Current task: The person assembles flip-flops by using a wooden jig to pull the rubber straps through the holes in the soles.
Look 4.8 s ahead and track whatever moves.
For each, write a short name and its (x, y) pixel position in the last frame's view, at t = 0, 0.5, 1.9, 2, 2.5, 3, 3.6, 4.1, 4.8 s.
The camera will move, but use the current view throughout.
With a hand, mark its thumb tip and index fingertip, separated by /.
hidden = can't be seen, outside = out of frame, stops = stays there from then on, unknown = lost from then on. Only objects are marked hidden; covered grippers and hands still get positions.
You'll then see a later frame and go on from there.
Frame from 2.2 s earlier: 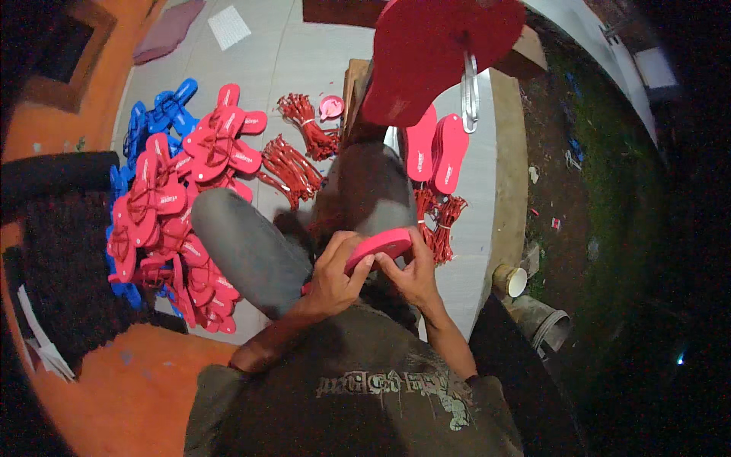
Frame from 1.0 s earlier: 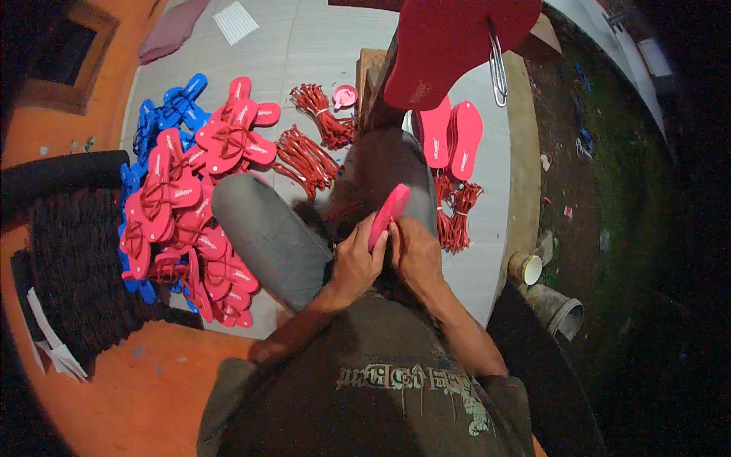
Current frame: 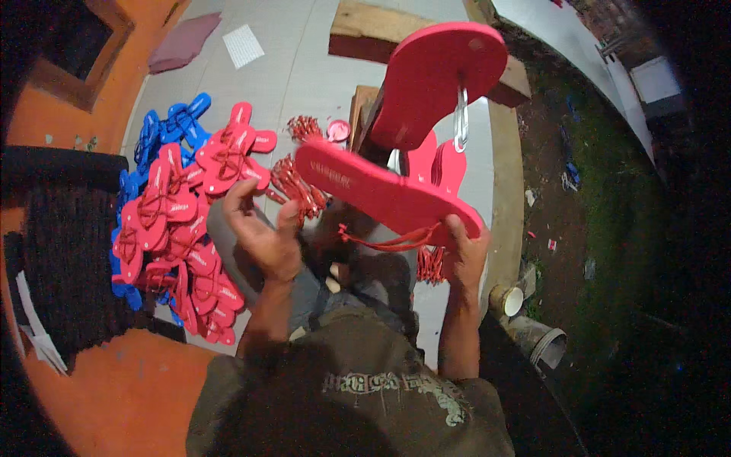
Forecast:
pink flip-flop sole: (391, 194) (384, 199) (430, 125) (433, 121) (420, 85) stops
red rubber strap: (394, 242) (363, 270) (353, 264) (368, 242) (363, 167) (374, 182) (380, 195) (409, 222) (391, 162)
left hand: (339, 208)/(321, 184) (377, 222)/(373, 179) (449, 119)/(383, 65) (455, 121)/(382, 71) (359, 138)/(346, 141) (371, 189)/(369, 176) (373, 191)/(363, 175) (390, 218)/(387, 193) (287, 85)/(315, 93)
right hand: (436, 221)/(438, 204) (408, 223)/(414, 192) (462, 132)/(463, 148) (464, 130)/(463, 149) (377, 178)/(381, 169) (368, 213)/(363, 202) (378, 225)/(375, 211) (417, 249)/(433, 237) (490, 180)/(484, 172)

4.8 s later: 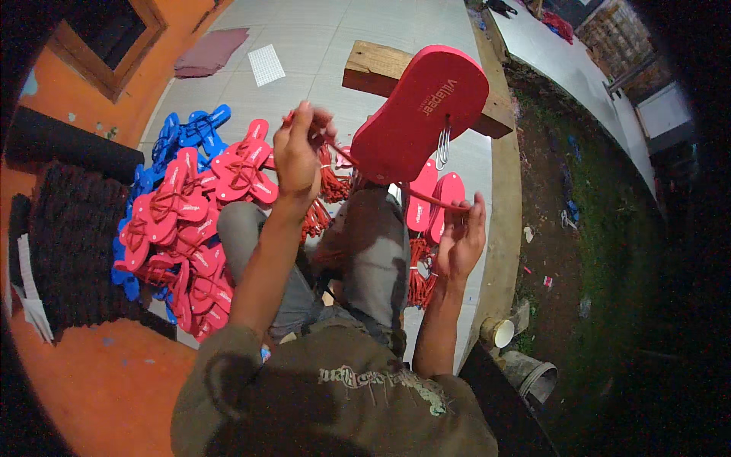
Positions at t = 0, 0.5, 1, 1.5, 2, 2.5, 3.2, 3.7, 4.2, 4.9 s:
pink flip-flop sole: (418, 117) (437, 110) (446, 114) (436, 121) (424, 132) (422, 203) (410, 241) (441, 235) (480, 226) (444, 236)
red rubber strap: (388, 183) (404, 82) (430, 166) (418, 187) (388, 93) (366, 199) (365, 256) hidden hidden hidden
left hand: (305, 107)/(328, 116) (438, 80)/(421, 66) (482, 108)/(453, 84) (469, 91)/(447, 77) (427, 89)/(434, 86) (416, 195)/(414, 179) (396, 214)/(391, 192) (420, 225)/(430, 199) (442, 206)/(435, 174) (419, 229)/(428, 204)
right hand: (479, 206)/(474, 199) (439, 146)/(435, 152) (446, 186)/(425, 176) (448, 159)/(436, 179) (462, 119)/(457, 114) (455, 188)/(440, 173) (430, 232)/(433, 215) (445, 232)/(462, 217) (490, 197)/(495, 169) (453, 239)/(470, 228)

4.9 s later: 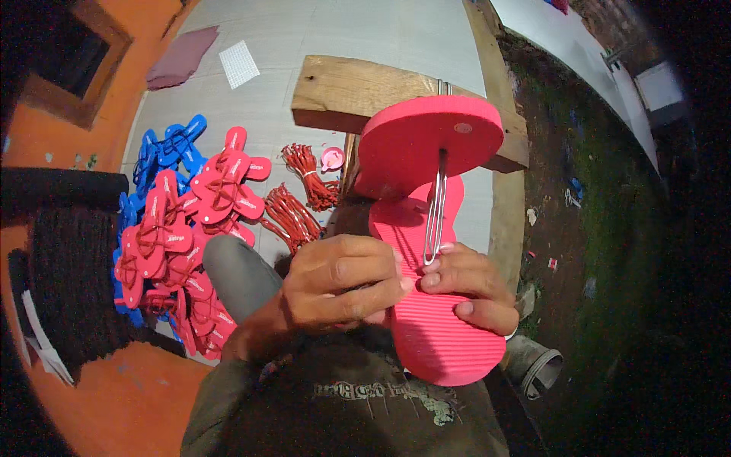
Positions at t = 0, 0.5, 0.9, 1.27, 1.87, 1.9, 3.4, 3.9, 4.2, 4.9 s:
pink flip-flop sole: (432, 291) (463, 279) (455, 157) (436, 162) (456, 154) (457, 154) (441, 180) (491, 201) (440, 364) (360, 235)
red rubber strap: hidden hidden (380, 212) (356, 236) (418, 224) (418, 225) hidden hidden hidden (351, 253)
left hand: (396, 311)/(406, 286) (417, 272)/(410, 241) (401, 195)/(395, 165) (346, 209)/(347, 190) (409, 231)/(387, 231) (409, 229)/(389, 233) (438, 131)/(434, 100) (458, 149)/(456, 119) (402, 362)/(409, 335) (289, 237)/(297, 219)
right hand: (437, 320)/(458, 309) (458, 286)/(482, 244) (450, 158)/(480, 131) (449, 149)/(477, 123) (440, 162)/(470, 124) (440, 162)/(470, 123) (453, 176)/(457, 141) (485, 219)/(484, 193) (436, 360)/(435, 336) (420, 247)/(435, 225)

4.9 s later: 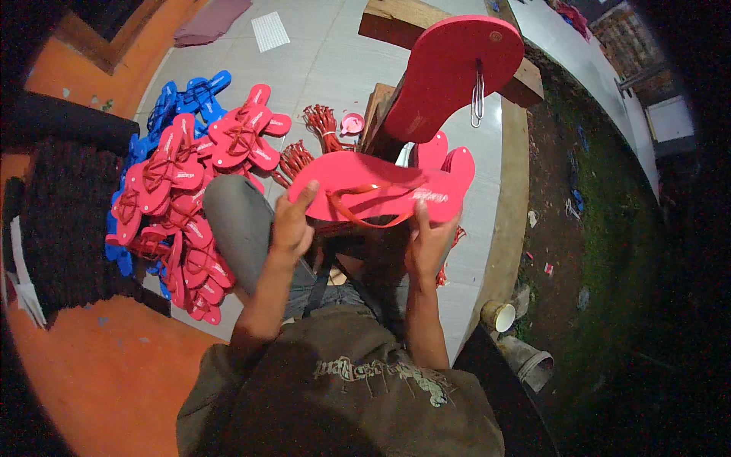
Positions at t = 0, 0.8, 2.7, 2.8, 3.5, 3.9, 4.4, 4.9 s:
pink flip-flop sole: (377, 190) (357, 245) hidden hidden hidden hidden (347, 221) (347, 221)
red rubber strap: (368, 206) (349, 230) hidden hidden hidden hidden hidden hidden
pink flip-flop sole: (448, 74) (448, 74) (448, 74) (448, 74) (448, 74) (439, 70) (439, 64) (438, 102)
red rubber strap: hidden hidden (399, 211) (402, 210) (413, 131) (461, 122) (466, 119) hidden
left hand: (314, 186)/(320, 174) (356, 194)/(343, 187) (388, 230)/(381, 210) (388, 231)/(381, 210) (407, 136)/(406, 128) (455, 125)/(455, 120) (465, 120)/(452, 114) (487, 50)/(471, 54)
right hand: (428, 204)/(441, 188) (353, 209)/(353, 224) (413, 210)/(410, 197) (413, 207)/(409, 194) (528, 109)/(527, 104) (494, 36)/(491, 44) (492, 35)/(488, 42) (507, 72)/(481, 72)

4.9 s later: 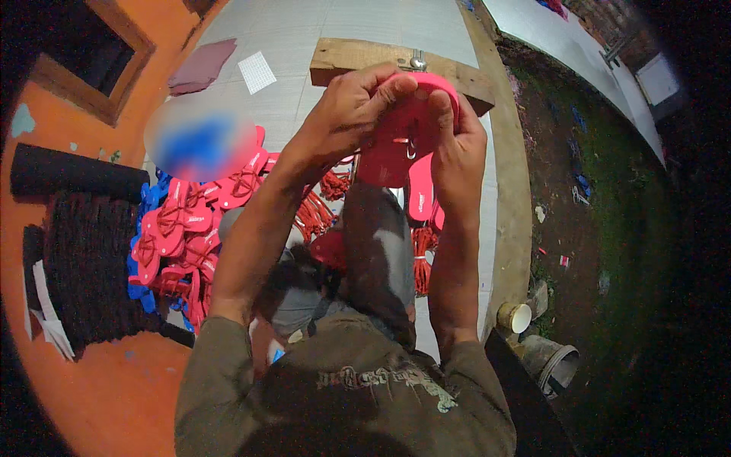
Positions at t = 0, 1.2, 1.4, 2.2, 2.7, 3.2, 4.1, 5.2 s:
pink flip-flop sole: (402, 128) (348, 197) (397, 237) (438, 159) (400, 82) (404, 105) stops
red rubber strap: hidden (339, 259) (341, 253) (346, 234) (350, 222) (355, 212) (396, 232) (403, 188)
left hand: (411, 78)/(407, 83) (330, 190)/(337, 168) (382, 221)/(388, 198) (422, 181)/(402, 133) (409, 77)/(363, 34) (353, 196)/(361, 190) (339, 231)/(346, 229) (369, 84)/(366, 76)
right hand: (435, 94)/(422, 96) (398, 232)/(418, 197) (411, 219)/(407, 196) (451, 168)/(465, 154) (438, 86)/(443, 108) (357, 209)/(359, 204) (399, 245)/(395, 237) (482, 180)/(482, 177)

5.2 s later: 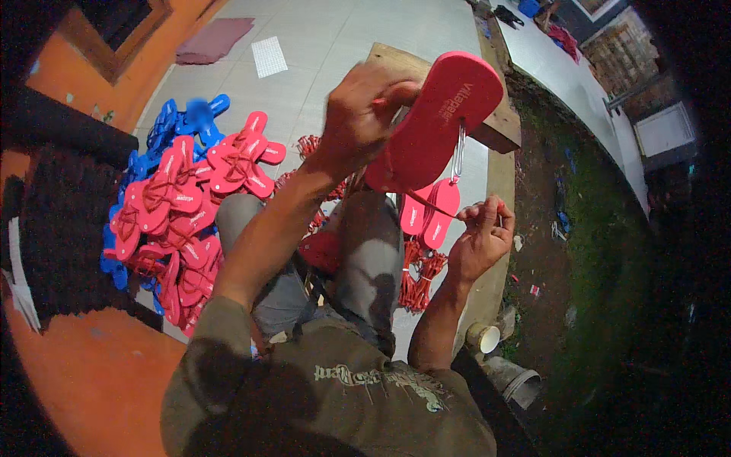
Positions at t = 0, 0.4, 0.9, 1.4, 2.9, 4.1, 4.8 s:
pink flip-flop sole: (434, 123) (434, 125) (438, 124) (436, 120) (441, 115) (437, 132) (378, 308)
red rubber strap: (423, 200) (406, 192) (408, 191) (410, 189) (423, 186) (441, 202) (412, 263)
left hand: (419, 95)/(410, 86) (481, 74)/(460, 72) (495, 89)/(464, 79) (509, 79)/(487, 67) (493, 95)/(452, 80) (480, 99)/(467, 103) (394, 268)/(384, 221)
right hand: (491, 202)/(490, 199) (439, 164)/(437, 163) (463, 202)/(440, 192) (484, 193)/(461, 175) (457, 206)/(427, 197) (497, 137)/(488, 128) (460, 112)/(464, 94)

